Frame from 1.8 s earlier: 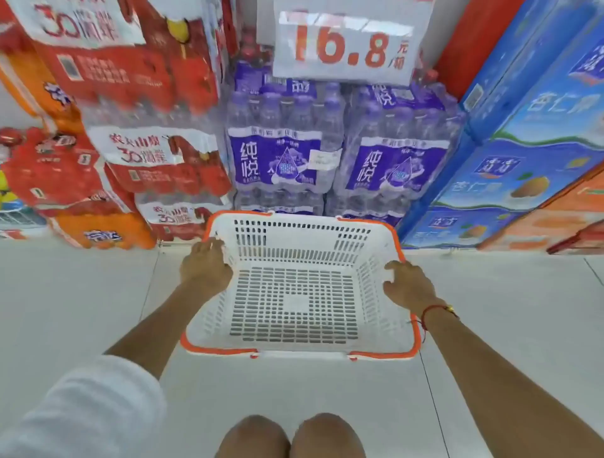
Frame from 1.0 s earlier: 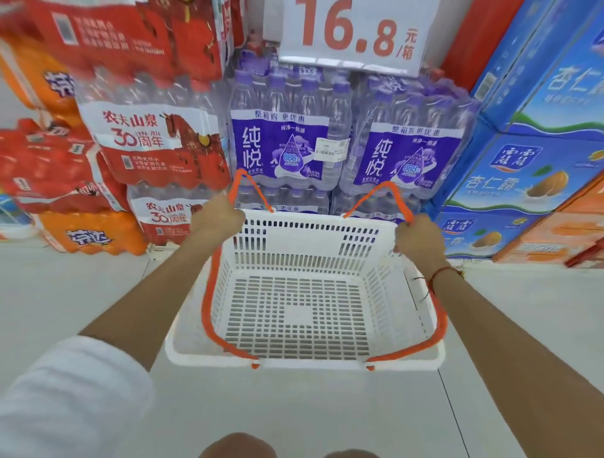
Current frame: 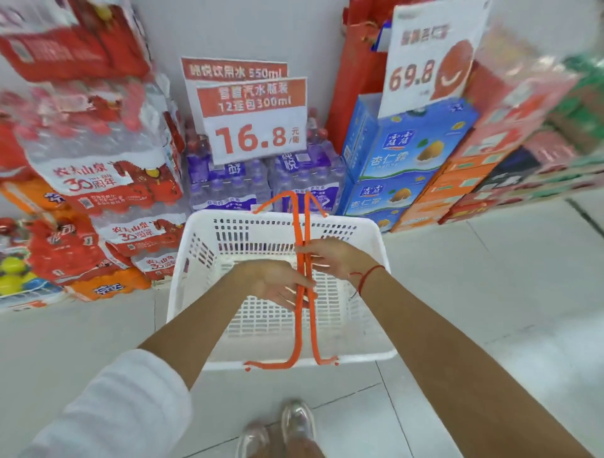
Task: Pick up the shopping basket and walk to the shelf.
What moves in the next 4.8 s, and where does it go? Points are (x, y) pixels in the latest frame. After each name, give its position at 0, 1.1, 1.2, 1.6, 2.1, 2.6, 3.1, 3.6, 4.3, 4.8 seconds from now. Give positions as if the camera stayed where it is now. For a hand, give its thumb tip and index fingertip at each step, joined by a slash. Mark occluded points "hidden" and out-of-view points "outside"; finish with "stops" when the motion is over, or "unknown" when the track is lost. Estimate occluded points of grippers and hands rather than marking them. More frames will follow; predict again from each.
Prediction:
white shopping basket with orange handles: (281, 291) outside outside outside outside outside outside outside outside outside
left hand: (313, 285)/(311, 292) outside outside outside outside outside outside outside outside outside
right hand: (294, 252)/(298, 250) outside outside outside outside outside outside outside outside outside

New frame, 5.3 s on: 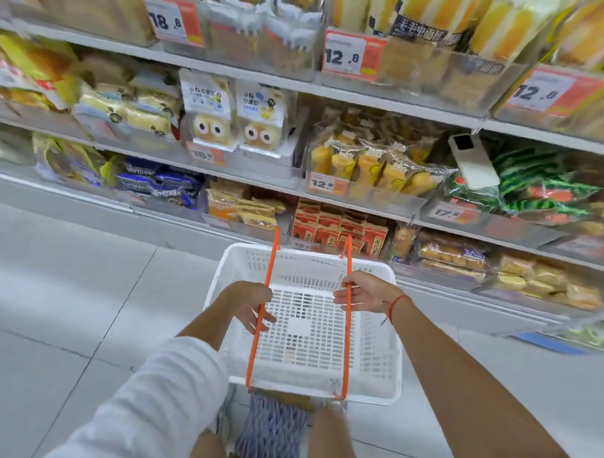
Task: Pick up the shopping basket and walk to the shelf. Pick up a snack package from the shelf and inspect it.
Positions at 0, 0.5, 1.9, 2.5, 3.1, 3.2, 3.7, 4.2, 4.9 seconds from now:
white shopping basket with orange handles: (302, 323) (301, 328) (299, 335) (300, 328) (296, 313) stops
clear plastic bin of red seed packets: (338, 234) (338, 234) (338, 234) (338, 234) (338, 234) (338, 234) (335, 241) (337, 238) (333, 263)
left hand: (268, 299)/(267, 308) (273, 298)/(269, 305) (259, 288)/(255, 278) (255, 296)/(249, 287) (299, 263)/(302, 250) (297, 253)/(302, 240) (306, 244)/(305, 234) (305, 242)/(302, 234) (299, 269)/(295, 261)
right hand: (342, 285)/(340, 289) (352, 306)/(348, 309) (361, 311)/(365, 304) (350, 317)/(361, 315) (321, 269)/(318, 263) (318, 259)/(316, 249) (332, 253)/(328, 248) (334, 249)/(331, 244) (327, 274)/(324, 269)

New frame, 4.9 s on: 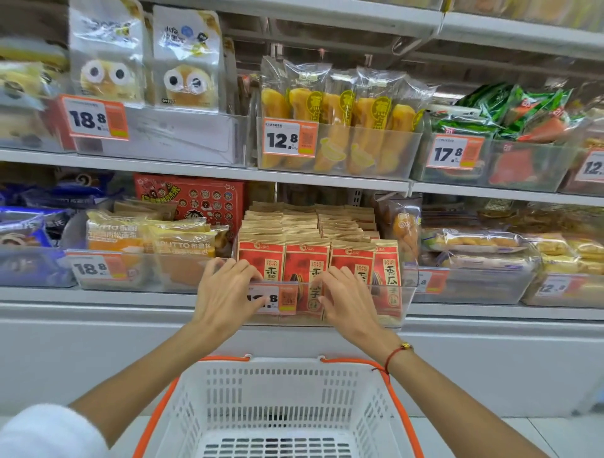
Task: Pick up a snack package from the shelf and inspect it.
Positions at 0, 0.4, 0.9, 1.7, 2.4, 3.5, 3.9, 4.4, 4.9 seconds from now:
red and tan sunflower seed packet: (261, 274) (261, 274) (258, 270) (257, 219) (276, 255) (261, 264) (283, 253) (289, 262) (296, 268)
left hand: (265, 306)/(255, 286) (268, 291)/(257, 277) (247, 262)/(242, 240) (248, 219)/(239, 202) (258, 252)/(252, 234) (276, 256)/(254, 246) (280, 256)/(268, 239) (266, 261)/(266, 243) (278, 272)/(273, 249)
right hand: (319, 297)/(312, 284) (313, 294)/(310, 281) (270, 256)/(277, 252) (287, 222)/(296, 196) (293, 256)/(292, 246) (262, 295)/(261, 253) (265, 283)/(298, 243) (298, 247)/(310, 234) (309, 244)/(315, 227)

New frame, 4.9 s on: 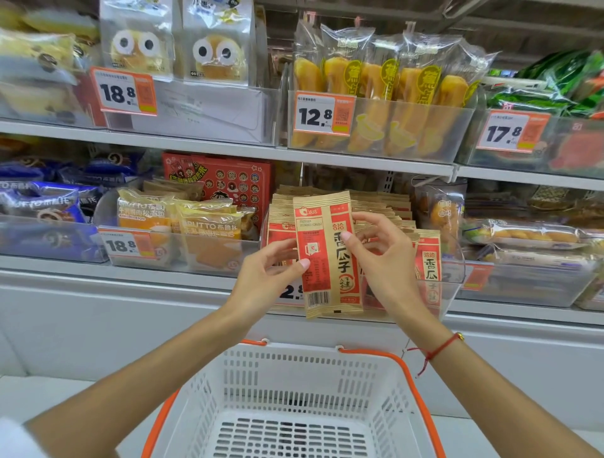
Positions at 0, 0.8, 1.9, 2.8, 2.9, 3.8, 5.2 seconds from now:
red and tan sunflower seed packet: (327, 254) (306, 232) (290, 210) (288, 252) (289, 259) (278, 253) (278, 253)
red and tan sunflower seed packet: hidden hidden hidden hidden hidden (290, 224) (305, 229)
left hand: (308, 258)/(303, 233) (288, 238)/(278, 217) (281, 209)/(265, 191) (275, 216)/(277, 207) (276, 223)/(276, 220) (275, 210)/(281, 210) (289, 231)/(288, 211)
right hand: (343, 229)/(351, 211) (323, 247)/(336, 217) (320, 227)/(322, 202) (307, 234)/(310, 200) (307, 230)/(306, 212) (302, 220)/(296, 222) (322, 240)/(326, 230)

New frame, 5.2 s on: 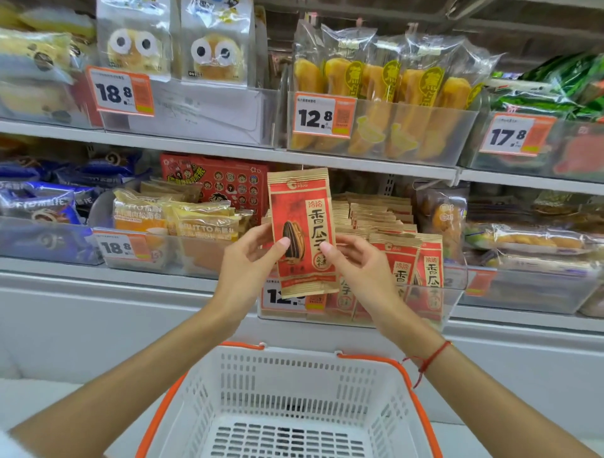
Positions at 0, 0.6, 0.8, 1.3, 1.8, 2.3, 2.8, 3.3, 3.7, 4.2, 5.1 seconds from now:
red and tan sunflower seed packet: (303, 233) (317, 258) (320, 263) (301, 241) (300, 240) (288, 233) (303, 247) (314, 237) (318, 233) (332, 262) (309, 226)
left hand: (287, 235)/(285, 214) (299, 260)/(299, 239) (301, 262)/(301, 241) (282, 239)/(276, 218) (283, 242)/(269, 215) (308, 246)/(275, 224) (316, 253)/(306, 231) (313, 248)/(314, 232) (304, 244)/(299, 224) (308, 260)/(311, 241) (308, 243)/(298, 227)
right hand: (321, 245)/(325, 234) (343, 228)/(342, 226) (345, 230)/(347, 227) (322, 249)/(324, 227) (316, 261)/(321, 232) (299, 266)/(305, 232) (304, 267)/(311, 225) (299, 272)/(321, 225) (294, 272)/(344, 223) (351, 226)/(357, 217) (288, 269)/(326, 218)

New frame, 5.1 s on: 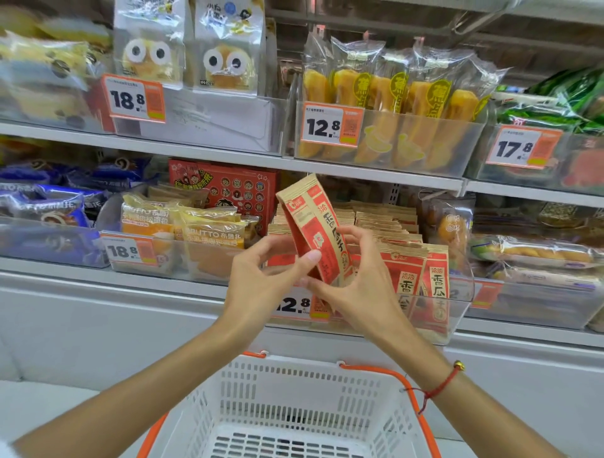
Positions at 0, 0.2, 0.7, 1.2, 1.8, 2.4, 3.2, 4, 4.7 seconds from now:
red and tan sunflower seed packet: (317, 234) (333, 237) (317, 208) (331, 161) (295, 237) (296, 230) hidden hidden hidden
red and tan sunflower seed packet: hidden hidden hidden (296, 235) hidden hidden (303, 204) (330, 216) (330, 260)
left hand: (315, 251)/(306, 235) (299, 234)/(306, 225) (300, 213)/(294, 197) (286, 244)/(291, 242) (277, 213)/(286, 215) (278, 213)/(285, 211) (290, 204)/(295, 188) (310, 206)/(315, 188) (311, 253)/(315, 235)
right hand: (295, 277)/(334, 227) (311, 265)/(326, 228) (331, 222)/(333, 201) (336, 184)/(339, 172) (297, 220)/(295, 213) (301, 217)/(300, 230) (322, 181)/(323, 175) (356, 219)/(349, 207) (354, 220)/(356, 213)

